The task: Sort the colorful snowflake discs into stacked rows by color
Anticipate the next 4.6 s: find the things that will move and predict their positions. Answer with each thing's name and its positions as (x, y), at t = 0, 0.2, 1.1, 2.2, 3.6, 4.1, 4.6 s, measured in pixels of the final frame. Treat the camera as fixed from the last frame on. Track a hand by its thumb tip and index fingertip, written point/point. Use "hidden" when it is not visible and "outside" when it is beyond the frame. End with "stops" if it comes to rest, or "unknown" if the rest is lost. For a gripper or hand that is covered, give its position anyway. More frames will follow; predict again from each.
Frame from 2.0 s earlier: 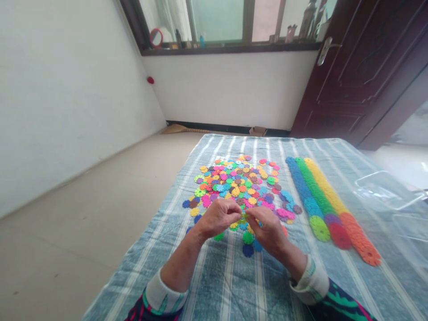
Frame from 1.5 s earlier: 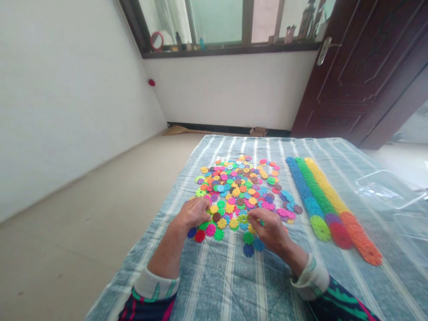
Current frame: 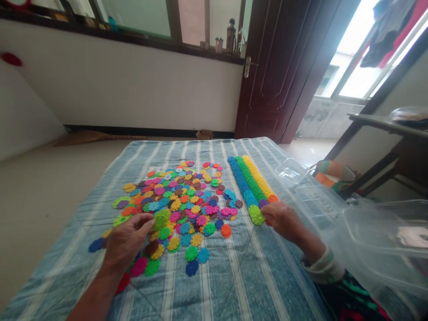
lime green snowflake disc: (162, 218) (162, 218) (162, 220) (164, 220) (210, 243) (211, 244) (216, 246)
left hand: (154, 221)/(153, 219) (155, 221)/(153, 219) (155, 223)/(154, 221) (159, 222)/(156, 219) (206, 239)/(207, 243) (207, 241)/(207, 246) (211, 245)/(213, 249)
right hand: (264, 212)/(265, 221) (262, 212)/(264, 221) (257, 216)/(258, 220) (264, 205)/(262, 208) (260, 210)/(258, 216) (254, 211)/(252, 217) (220, 245)/(216, 244)

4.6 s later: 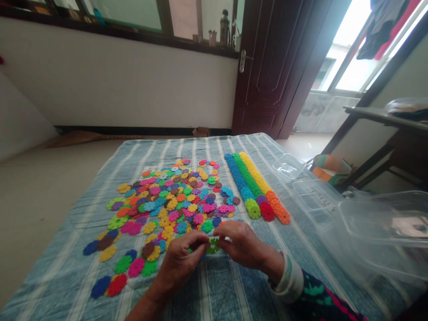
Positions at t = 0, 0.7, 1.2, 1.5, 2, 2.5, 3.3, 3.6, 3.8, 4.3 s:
lime green snowflake disc: (213, 244) (254, 212) (254, 215) hidden hidden hidden hidden hidden hidden hidden
lime green snowflake disc: (115, 223) (115, 223) (115, 223) (115, 223) (115, 223) (115, 223) (113, 233) (138, 236) (157, 238) (214, 245)
left hand: (207, 243)/(210, 247) (209, 243)/(210, 250) (208, 245)/(209, 252) (202, 247)/(205, 254) (155, 226)/(143, 218) (174, 232)/(176, 234) (113, 234)/(116, 231) (106, 229)/(113, 227) (117, 225)/(125, 224) (210, 242)/(211, 250)
right hand: (217, 243)/(213, 243) (261, 210)/(255, 213) (261, 207)/(257, 209) (246, 220)/(245, 224) (233, 241)/(232, 242) (232, 244)/(233, 245) (232, 242)/(235, 247) (231, 242)/(236, 247) (230, 241)/(235, 247) (218, 245)/(217, 244)

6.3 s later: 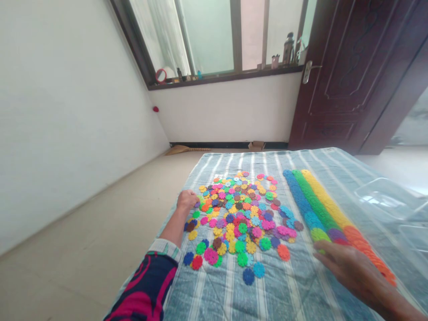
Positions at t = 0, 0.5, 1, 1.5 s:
lime green snowflake disc: (198, 202) (219, 203) (298, 256) (336, 247)
left hand: (199, 201)/(197, 199) (218, 202)/(216, 200) (292, 255)/(296, 259) (282, 240)/(284, 246)
right hand: (316, 251)/(312, 252) (309, 251)/(306, 251) (302, 254)/(303, 265) (343, 248)/(341, 256)

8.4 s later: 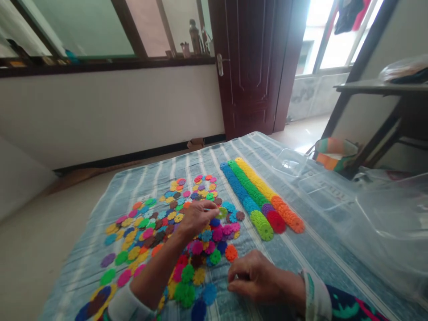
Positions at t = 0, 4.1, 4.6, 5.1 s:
lime green snowflake disc: (222, 213) (269, 244) stops
left hand: (218, 210)/(217, 214) (206, 202)/(206, 194) (178, 208)/(178, 202) (175, 218)/(180, 212)

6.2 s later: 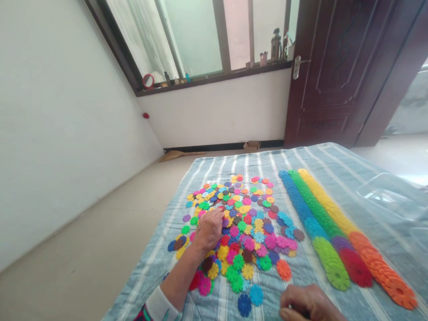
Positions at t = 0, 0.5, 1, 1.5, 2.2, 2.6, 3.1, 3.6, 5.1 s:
left hand: (221, 220)/(226, 217) (207, 221)/(212, 221) (223, 228)/(229, 226) (231, 232)/(237, 229) (224, 225)/(229, 226) (240, 238)/(246, 231) (239, 239)/(246, 234) (240, 240)/(246, 235) (240, 235)/(242, 230)

